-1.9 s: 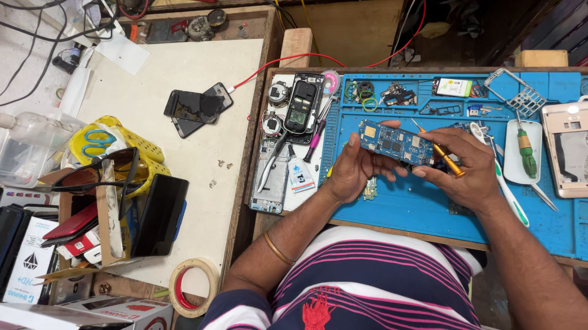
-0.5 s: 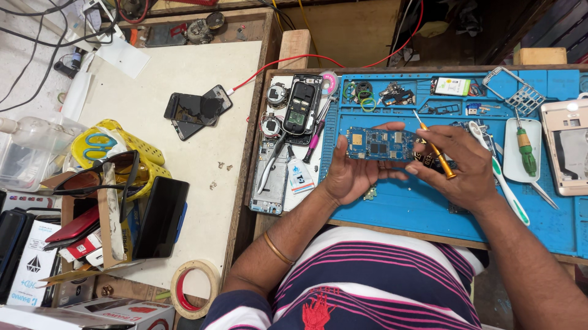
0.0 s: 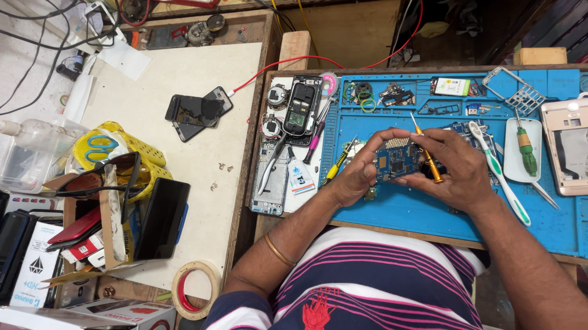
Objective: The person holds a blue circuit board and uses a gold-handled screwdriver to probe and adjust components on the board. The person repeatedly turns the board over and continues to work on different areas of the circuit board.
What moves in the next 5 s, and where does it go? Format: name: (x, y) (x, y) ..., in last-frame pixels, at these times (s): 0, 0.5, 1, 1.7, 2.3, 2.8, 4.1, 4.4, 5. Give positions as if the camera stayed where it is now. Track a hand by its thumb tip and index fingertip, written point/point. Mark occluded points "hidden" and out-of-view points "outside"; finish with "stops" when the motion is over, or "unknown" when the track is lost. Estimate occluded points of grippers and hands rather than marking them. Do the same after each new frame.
blue circuit board: (399, 159) (409, 142) (411, 136) (412, 134) (410, 134) (401, 135) stops
gold-handled screwdriver: (427, 153) (445, 141) (450, 138) (453, 138) (453, 142) (442, 143) stops
left hand: (368, 169)/(406, 132) (373, 142)/(380, 140) (375, 139)/(376, 134) (375, 142)/(376, 128) (370, 138)/(371, 126) (357, 129)/(363, 126) (353, 128)/(361, 120) stops
right hand: (400, 185)/(413, 138) (411, 161)/(434, 124) (416, 154)/(441, 121) (417, 152)/(445, 124) (412, 156)/(442, 129) (407, 163)/(431, 126) stops

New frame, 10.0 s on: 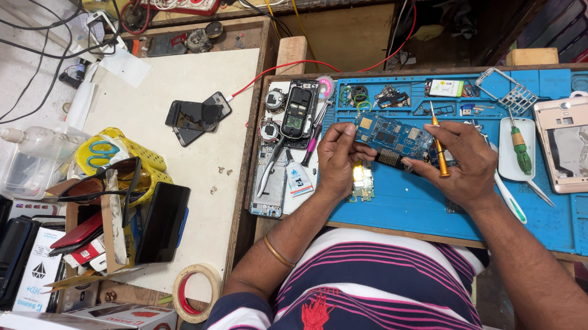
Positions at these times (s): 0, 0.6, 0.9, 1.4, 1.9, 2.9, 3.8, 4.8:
left hand: (349, 129)/(358, 131) (349, 129)/(359, 133) (349, 128)/(360, 132) (349, 128)/(359, 134) (348, 129)/(359, 137) (348, 130)/(360, 137) (349, 130)/(360, 138) (371, 148)/(371, 122)

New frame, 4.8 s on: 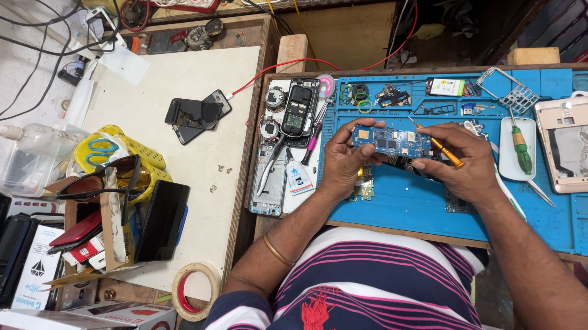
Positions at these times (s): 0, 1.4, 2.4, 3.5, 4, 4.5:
left hand: (371, 147)/(371, 122) (351, 140)/(376, 116) (352, 127)/(360, 127) stops
right hand: (415, 165)/(420, 133) (426, 158)/(430, 127) (410, 164)/(430, 128) (406, 169)/(425, 133) stops

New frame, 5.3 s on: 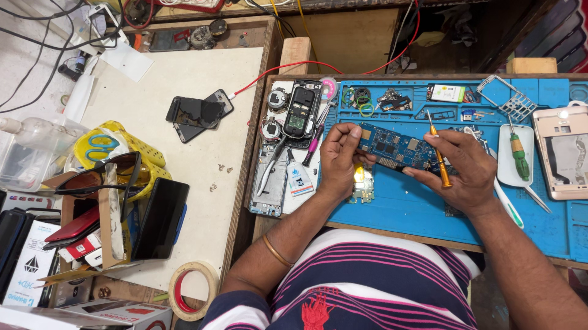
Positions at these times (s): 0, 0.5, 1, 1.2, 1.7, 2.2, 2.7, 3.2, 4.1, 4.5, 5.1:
left hand: (356, 131)/(361, 132) (356, 131)/(357, 130) (355, 133)/(356, 133) (356, 133)/(356, 133) (360, 133)/(365, 126) (358, 133)/(368, 130) (355, 135)/(370, 128) (392, 175)/(390, 132) (392, 175)/(391, 141) stops

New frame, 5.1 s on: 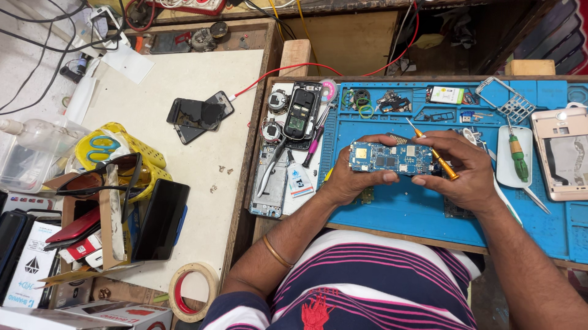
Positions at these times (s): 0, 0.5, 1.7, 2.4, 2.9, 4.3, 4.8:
blue circuit board: (391, 158) (391, 157) (389, 152) (389, 153) (390, 152) (385, 143) (391, 152)
gold-handled screwdriver: (435, 154) (437, 151) (435, 142) (432, 142) (435, 142) (457, 128) (460, 159)
left hand: (392, 177)/(392, 144) (392, 176)/(392, 143) (393, 173)/(390, 140) (394, 174)/(390, 140) (396, 177)/(392, 135) (393, 160)/(385, 126) (400, 172)/(393, 136)
right hand: (415, 182)/(421, 142) (415, 180)/(424, 142) (414, 170)/(428, 134) (413, 172)/(423, 135) (416, 170)/(429, 132) (446, 151)/(447, 123) (442, 156)/(449, 155)

